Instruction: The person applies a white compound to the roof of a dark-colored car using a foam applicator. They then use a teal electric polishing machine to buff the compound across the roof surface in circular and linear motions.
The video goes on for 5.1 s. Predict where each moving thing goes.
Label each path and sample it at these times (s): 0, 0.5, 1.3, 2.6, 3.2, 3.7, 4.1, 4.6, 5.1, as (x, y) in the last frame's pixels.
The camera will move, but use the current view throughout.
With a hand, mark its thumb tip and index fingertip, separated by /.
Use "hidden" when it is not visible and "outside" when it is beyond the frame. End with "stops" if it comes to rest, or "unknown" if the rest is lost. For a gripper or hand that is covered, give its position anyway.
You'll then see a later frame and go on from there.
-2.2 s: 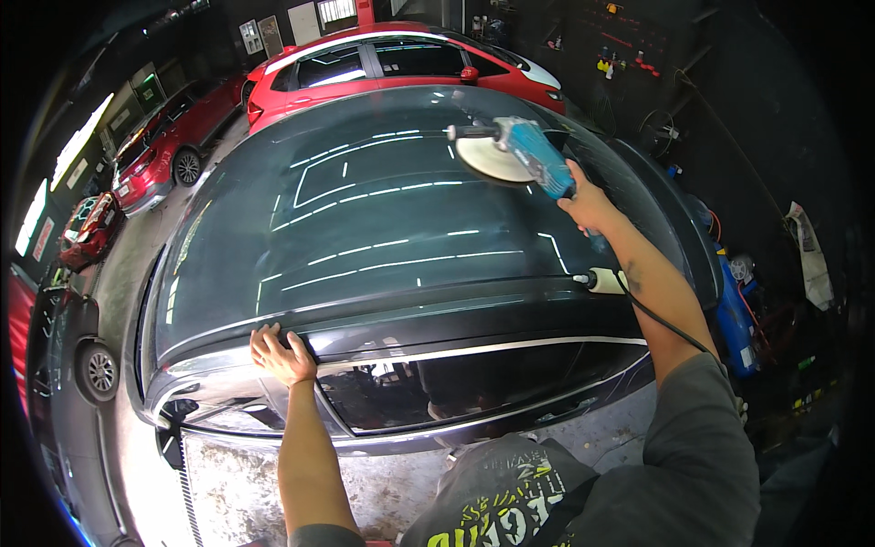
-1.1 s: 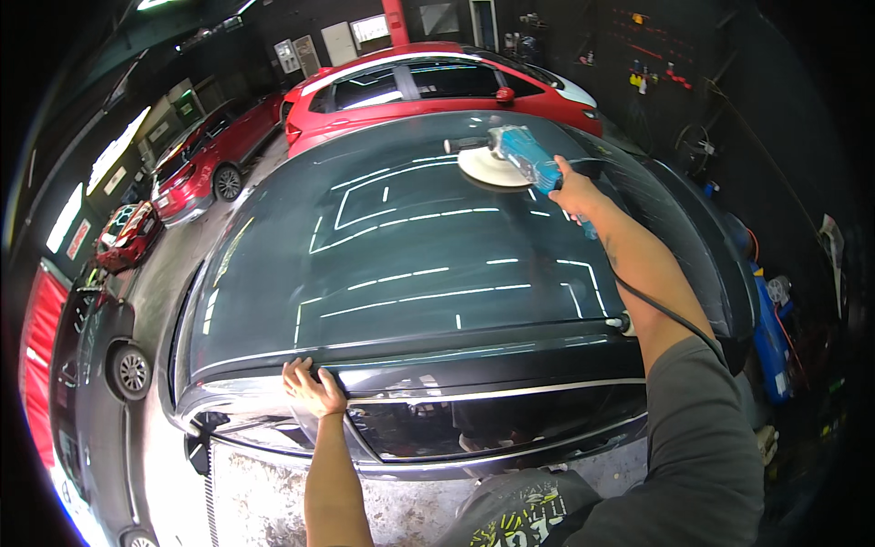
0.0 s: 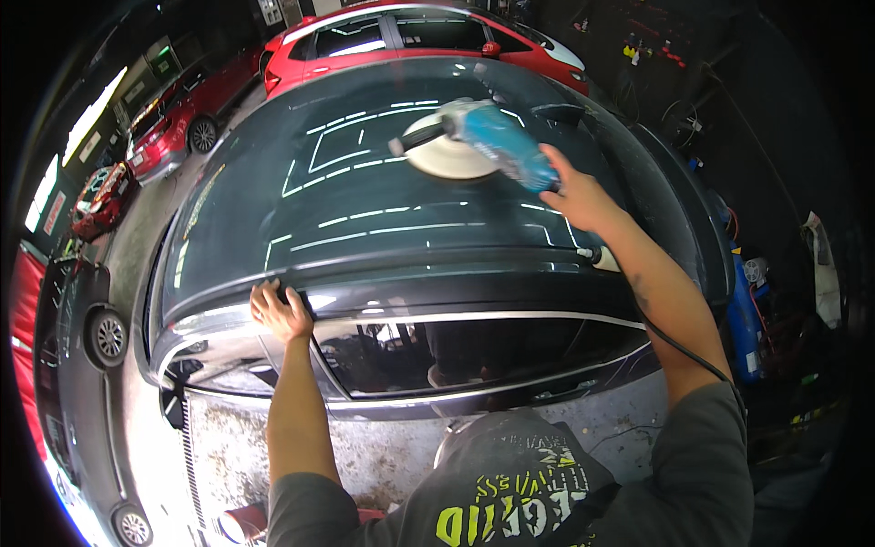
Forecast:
teal electric polisher with white pad: (485, 139) (519, 179) (337, 214) (328, 225) (528, 236) (463, 241) (338, 240) (528, 237) (498, 236)
left hand: (290, 288)/(276, 281) (363, 275)/(350, 268) (336, 204)/(364, 198) (323, 212)/(352, 205) (534, 262)/(536, 261) (469, 266)/(481, 262) (332, 248)/(365, 244) (528, 267)/(529, 267) (498, 261)/(503, 265)
right hand: (545, 196)/(545, 143) (578, 251)/(585, 193) (397, 290)/(378, 224) (382, 299)/(391, 230) (523, 364)/(559, 308) (477, 368)/(509, 306) (381, 351)/(396, 282) (494, 364)/(538, 312) (477, 375)/(511, 313)

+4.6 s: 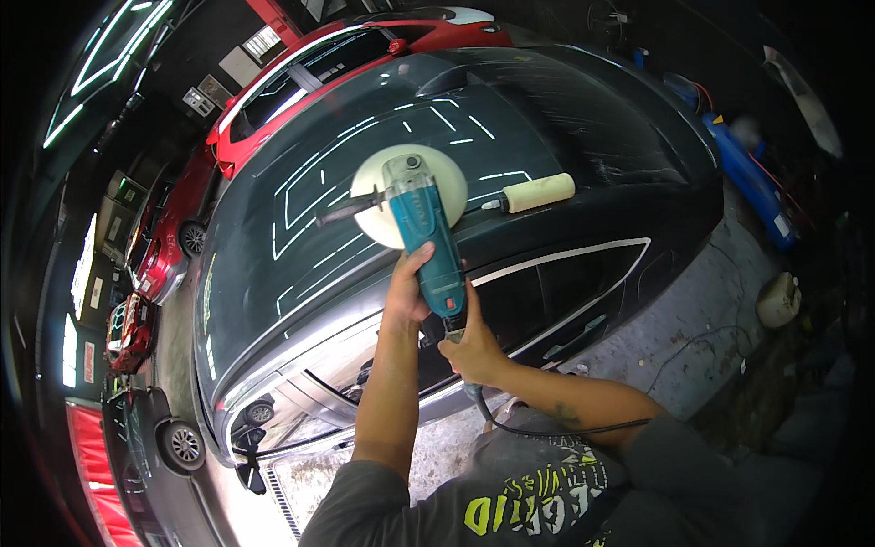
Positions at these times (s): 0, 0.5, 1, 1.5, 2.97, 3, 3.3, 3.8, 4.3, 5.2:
teal electric polisher with white pad: (420, 219) (386, 233) (304, 272) (421, 174) (357, 237) (365, 230) (388, 218) (273, 302) (325, 261) (334, 242)
left hand: (424, 245)/(442, 242) (392, 254)/(414, 253) (304, 278)/(332, 270) (434, 170)/(456, 174) (382, 244)/(385, 234) (390, 240)/(392, 230) (418, 232)/(414, 222) (286, 303)/(303, 282) (350, 269)/(361, 255) (351, 236)/(367, 226)
right hand: (443, 342)/(468, 278) (417, 358)/(437, 290) (372, 364)/(367, 300) (467, 274)/(483, 216) (472, 311)/(440, 251) (479, 309)/(448, 248) (502, 307)/(477, 244) (377, 330)/(333, 288) (440, 327)/(405, 269) (437, 317)/(408, 248)

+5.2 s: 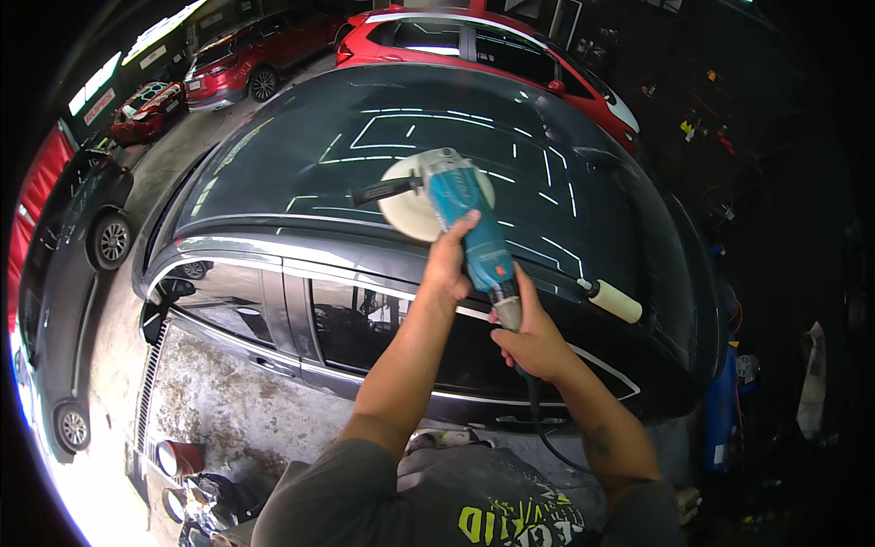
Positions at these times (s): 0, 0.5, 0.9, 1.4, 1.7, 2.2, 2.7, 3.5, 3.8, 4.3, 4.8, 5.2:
teal electric polisher with white pad: (455, 204) (375, 186) (528, 192) (517, 171) (448, 147) (404, 115) (508, 143) (431, 154) (399, 140) (539, 170) (428, 157) (388, 159)
left hand: (475, 212)/(481, 213) (388, 182)/(406, 184) (559, 196)/(558, 207) (386, 249)/(380, 246) (340, 224)/(326, 221) (343, 231)/(329, 232) (345, 231)/(331, 230) (346, 231)/(334, 233) (342, 231)/(331, 233) (346, 231)/(334, 234) (350, 231)/(336, 234) (341, 232)/(329, 235)
right hand: (497, 337)/(513, 263) (436, 286)/(434, 223) (568, 290)/(582, 247) (552, 254)/(566, 209) (489, 224)/(498, 177) (430, 172)/(435, 132) (543, 210)/(555, 172) (489, 222)/(499, 174) (452, 199)/(460, 156) (575, 250)/(594, 207) (489, 233)/(492, 186) (437, 240)/(438, 193)

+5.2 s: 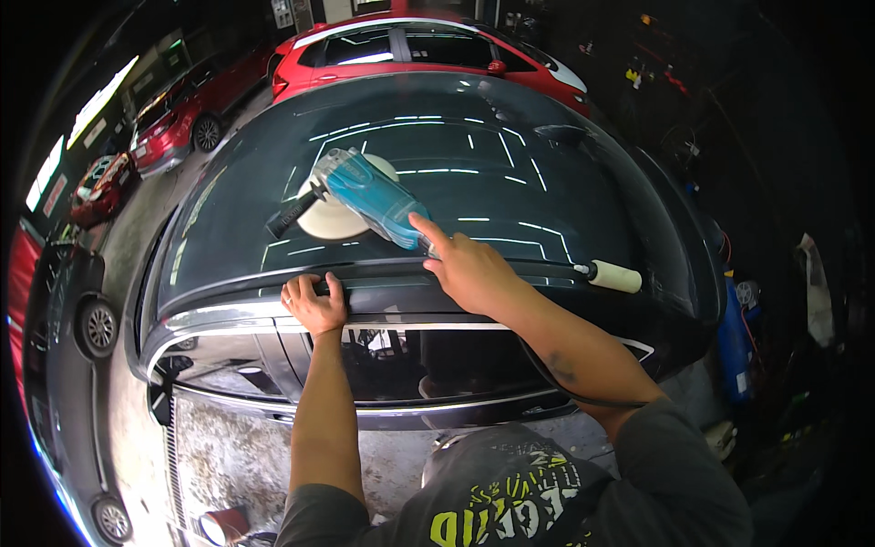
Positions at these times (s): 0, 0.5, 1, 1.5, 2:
teal electric polisher with white pad: (361, 194) (517, 197) (461, 216) (460, 269) (613, 303)
left hand: (328, 275)/(316, 281) (443, 249)/(434, 252) (445, 197)/(478, 203) (517, 363)/(531, 277) (636, 459)/(661, 351)
right hand: (431, 266)/(421, 218) (558, 293)/(570, 247) (508, 320)/(512, 265) (529, 420)/(555, 365) (588, 473)/(586, 406)

